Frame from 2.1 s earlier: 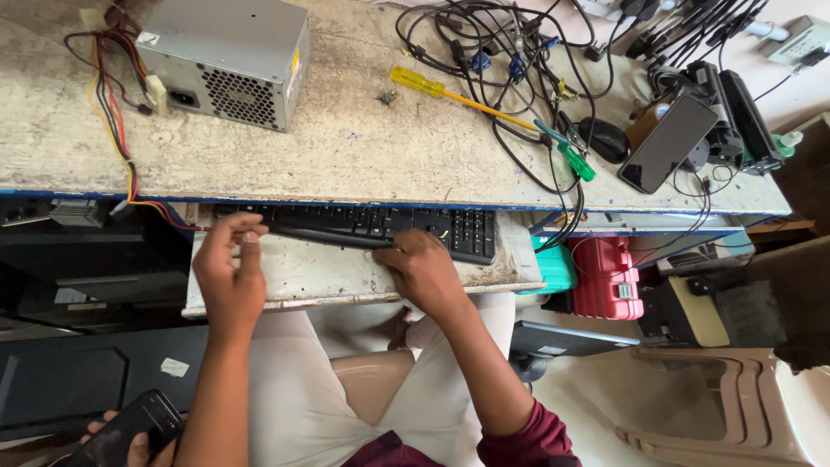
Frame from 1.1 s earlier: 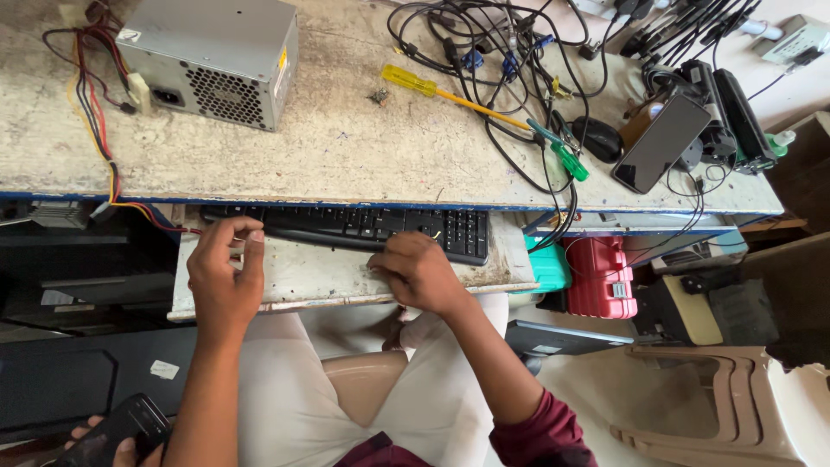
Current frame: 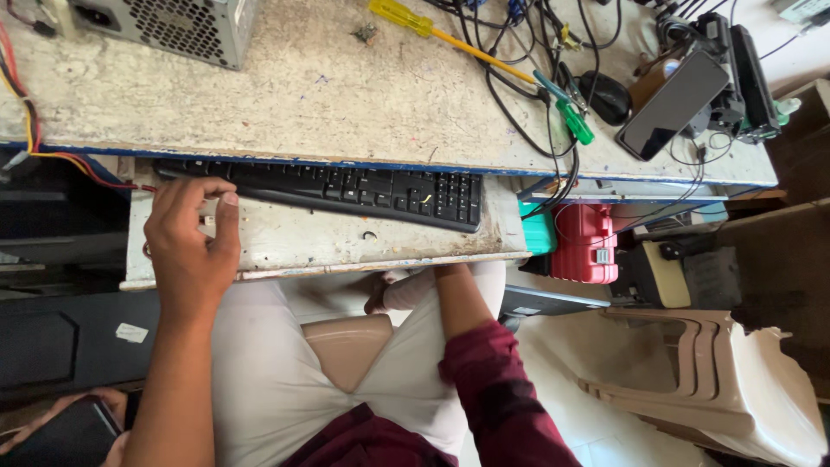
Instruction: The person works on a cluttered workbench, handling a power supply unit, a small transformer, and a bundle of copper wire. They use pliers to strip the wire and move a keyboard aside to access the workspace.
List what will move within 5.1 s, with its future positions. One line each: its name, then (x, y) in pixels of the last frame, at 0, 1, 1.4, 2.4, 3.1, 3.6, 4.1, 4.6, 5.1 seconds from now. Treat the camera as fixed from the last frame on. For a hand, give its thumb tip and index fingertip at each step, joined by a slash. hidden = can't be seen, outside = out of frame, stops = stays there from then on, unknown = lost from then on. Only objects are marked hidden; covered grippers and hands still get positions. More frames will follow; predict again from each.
black keyboard: (322, 183) (322, 183) (322, 183) (322, 183) (322, 183) (329, 241) (342, 268) (356, 233) (363, 245)
white sliding keyboard tray: (327, 226) (327, 226) (327, 226) (327, 224) (320, 263) (331, 262) stops
left hand: (233, 198)/(228, 195) (228, 198)/(224, 198) (230, 200)/(224, 193) (142, 224)/(75, 195) (146, 280)/(59, 259) (176, 245)/(145, 218) (158, 280)/(152, 249) (174, 247)/(153, 220) (167, 252)/(162, 224)
right hand: (411, 225)/(415, 212) (340, 281)/(340, 268) (327, 309)/(325, 284) (491, 204)/(523, 199) (493, 245)/(523, 229) (467, 236)/(494, 220) (509, 247)/(498, 232) (519, 236)/(535, 216) (527, 235)/(544, 216)

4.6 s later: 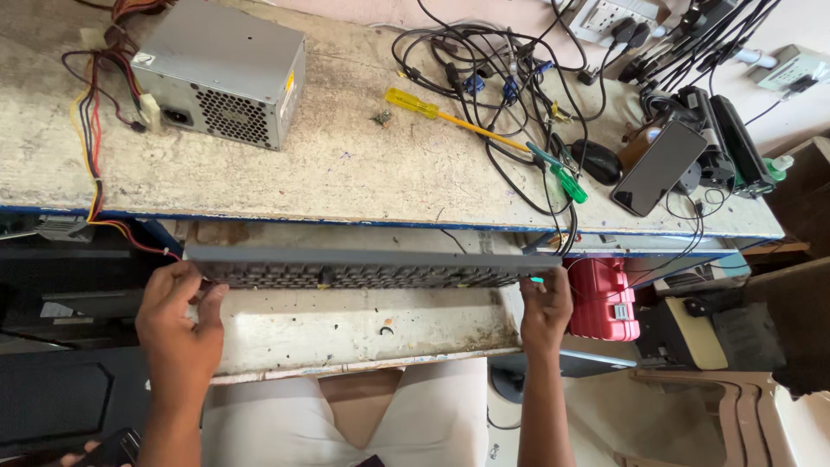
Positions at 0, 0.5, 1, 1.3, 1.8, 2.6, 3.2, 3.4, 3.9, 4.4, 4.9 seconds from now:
black keyboard: (376, 269) (381, 277) (383, 273) (385, 275) (384, 279) (388, 276) (381, 276) (379, 275) (370, 278) (383, 270) (389, 285)
left hand: (223, 289)/(210, 266) (219, 292)/(217, 268) (209, 315)/(214, 266) (209, 317)/(215, 272) (212, 296)/(211, 269) (329, 314)/(331, 300) (413, 333)/(435, 303) (452, 319)/(472, 295) (447, 348)/(463, 320) (239, 301)/(208, 266) (230, 299)/(217, 293)
right hand: (526, 280)/(540, 261) (533, 278)/(547, 259) (535, 287)/(543, 264) (538, 279)/(548, 262) (536, 285)/(546, 262) (539, 276)/(550, 260) (535, 278)/(549, 264) (533, 277)/(546, 263) (532, 277)/(545, 265) (531, 279)/(541, 266) (550, 284)/(560, 270)

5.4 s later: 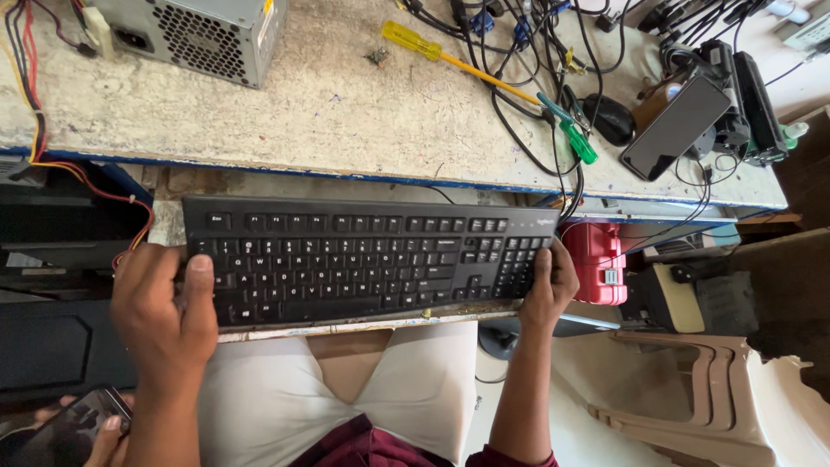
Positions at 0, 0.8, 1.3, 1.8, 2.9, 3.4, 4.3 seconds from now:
black keyboard: (376, 263) (361, 271) (377, 264) (365, 264) (366, 288) stops
left hand: (207, 261)/(198, 266) (210, 265)/(190, 286) (212, 260)/(191, 279) (205, 253)/(186, 272) (261, 306)/(228, 258) (236, 282)/(189, 241) (235, 279)/(206, 246)
right hand: (544, 251)/(546, 236) (521, 256)/(525, 245) (534, 252)/(539, 238) (516, 253)/(524, 242) (393, 284)/(407, 254) stops

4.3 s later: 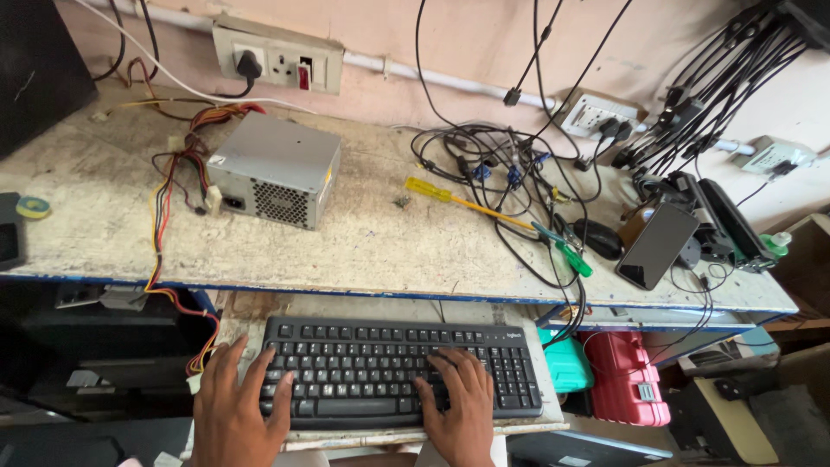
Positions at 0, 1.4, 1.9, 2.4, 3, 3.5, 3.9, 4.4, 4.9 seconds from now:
black keyboard: (399, 371) (399, 371) (399, 371) (399, 371) (413, 350) (414, 322) (408, 311) stops
left hand: (289, 382)/(271, 353) (275, 379)/(202, 340) (283, 379)/(260, 351) (287, 382)/(273, 361) (308, 391)/(288, 349) (309, 397)/(292, 361) (310, 393)/(290, 366) (293, 382)/(281, 357) (302, 386)/(270, 354)
right hand: (420, 383)/(433, 359) (427, 395)/(454, 324) (481, 382)/(485, 383) (456, 372)/(472, 392) (405, 401)/(410, 343) (412, 342)/(420, 302) (455, 344)/(455, 322) (540, 366)/(539, 365) (525, 367)/(536, 358)

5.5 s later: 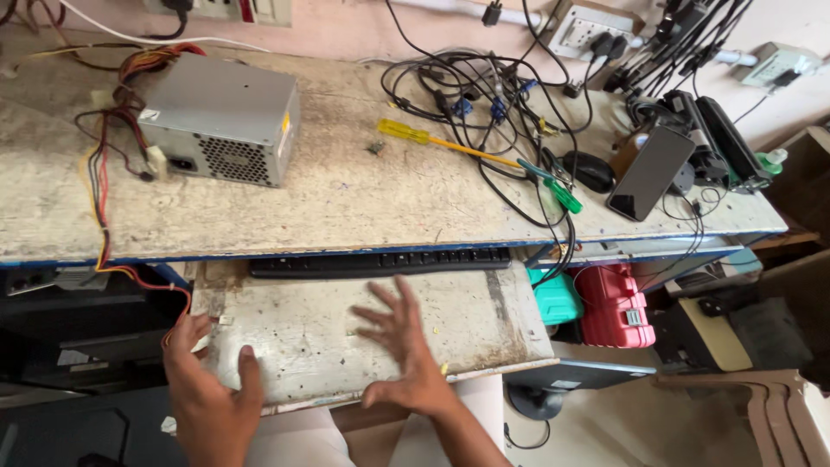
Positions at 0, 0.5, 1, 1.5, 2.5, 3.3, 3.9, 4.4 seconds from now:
left hand: (247, 349)/(191, 316) (234, 345)/(192, 316) (226, 341)/(177, 318) (219, 341)/(202, 341) (204, 355)/(193, 341) (196, 353)/(190, 355) (204, 353)/(197, 358) (203, 357)/(200, 359)
right hand: (368, 397)/(405, 271) (494, 301)/(528, 269) (498, 300)/(513, 281) (493, 298)/(502, 291) (487, 300)/(496, 294) stops

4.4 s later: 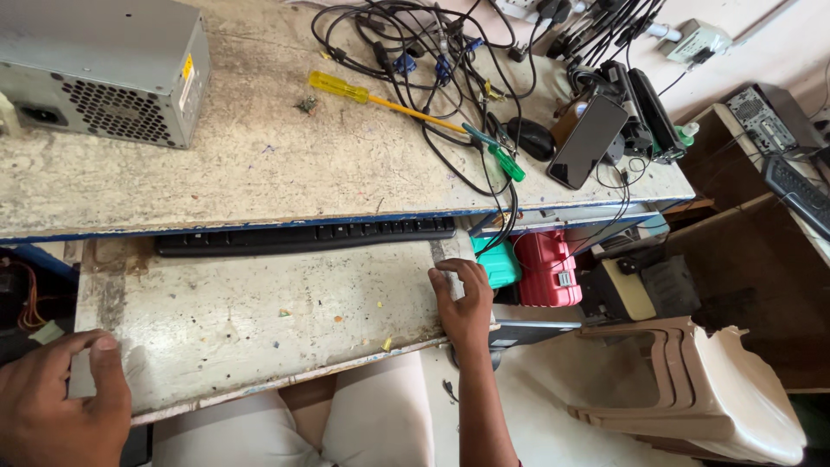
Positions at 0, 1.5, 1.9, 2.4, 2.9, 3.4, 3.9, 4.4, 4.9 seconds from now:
small copper wire bundle: (306, 105) (306, 105) (306, 105) (306, 105) (297, 113) (328, 254) (302, 294) stops
left hand: (103, 354)/(99, 356) (98, 357)/(98, 358) (104, 353)/(99, 357) (107, 348)/(97, 350) (101, 341)/(92, 344) (184, 322)/(165, 309) (287, 309)/(276, 289) (279, 303)/(274, 284) (289, 311)/(283, 280)
right hand: (433, 272)/(440, 268) (391, 311)/(381, 306) (390, 316)/(374, 307) (388, 176)/(381, 139) (297, 126)/(291, 105) (336, 247)/(328, 231) (319, 292)/(312, 273) (308, 306)/(305, 273) (304, 306)/(300, 273)

